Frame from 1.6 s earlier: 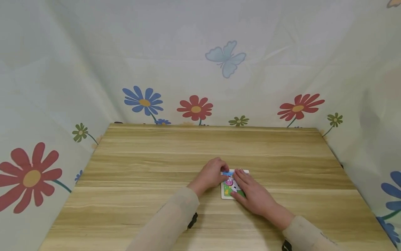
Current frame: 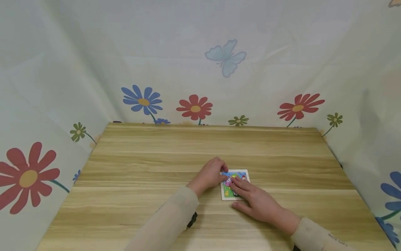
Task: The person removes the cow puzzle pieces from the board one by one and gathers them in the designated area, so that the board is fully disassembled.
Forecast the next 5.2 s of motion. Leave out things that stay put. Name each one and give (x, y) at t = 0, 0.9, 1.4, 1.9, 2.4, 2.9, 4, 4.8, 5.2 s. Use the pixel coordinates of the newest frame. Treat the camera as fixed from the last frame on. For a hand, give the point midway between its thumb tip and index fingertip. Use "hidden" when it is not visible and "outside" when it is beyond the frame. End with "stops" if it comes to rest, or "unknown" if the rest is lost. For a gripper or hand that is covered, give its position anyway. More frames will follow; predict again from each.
blue puzzle piece with cow's red hat: (227, 176) (227, 176) (227, 175) (227, 176) (227, 175) (217, 168) (174, 163) (168, 163) (168, 163)
left hand: (223, 173) (223, 173) (223, 172) (223, 173) (224, 172) (213, 164) (172, 159) (168, 159) (167, 160)

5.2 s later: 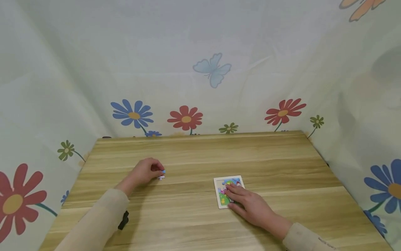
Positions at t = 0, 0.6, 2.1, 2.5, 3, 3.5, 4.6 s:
left hand: (161, 171) (161, 171) (181, 166) (206, 172) (215, 180) (217, 180) (220, 180)

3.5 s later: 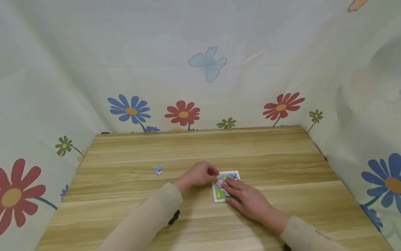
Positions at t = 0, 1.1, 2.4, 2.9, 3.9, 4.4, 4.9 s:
puzzle piece with sunflower: (226, 177) (225, 177) (225, 178) (226, 177) (213, 170) (189, 165) (176, 165)
left hand: (214, 176) (216, 176) (218, 174) (219, 174) (205, 167) (182, 163) (170, 162)

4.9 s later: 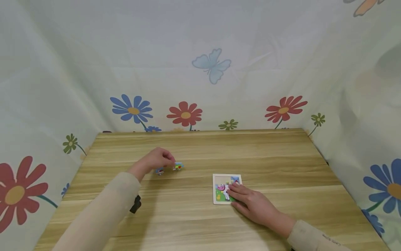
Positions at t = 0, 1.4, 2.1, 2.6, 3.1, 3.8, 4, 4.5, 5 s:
left hand: (172, 163) (169, 165) (171, 168) (171, 167) (179, 162) (203, 169) (210, 172) (218, 174) (224, 177)

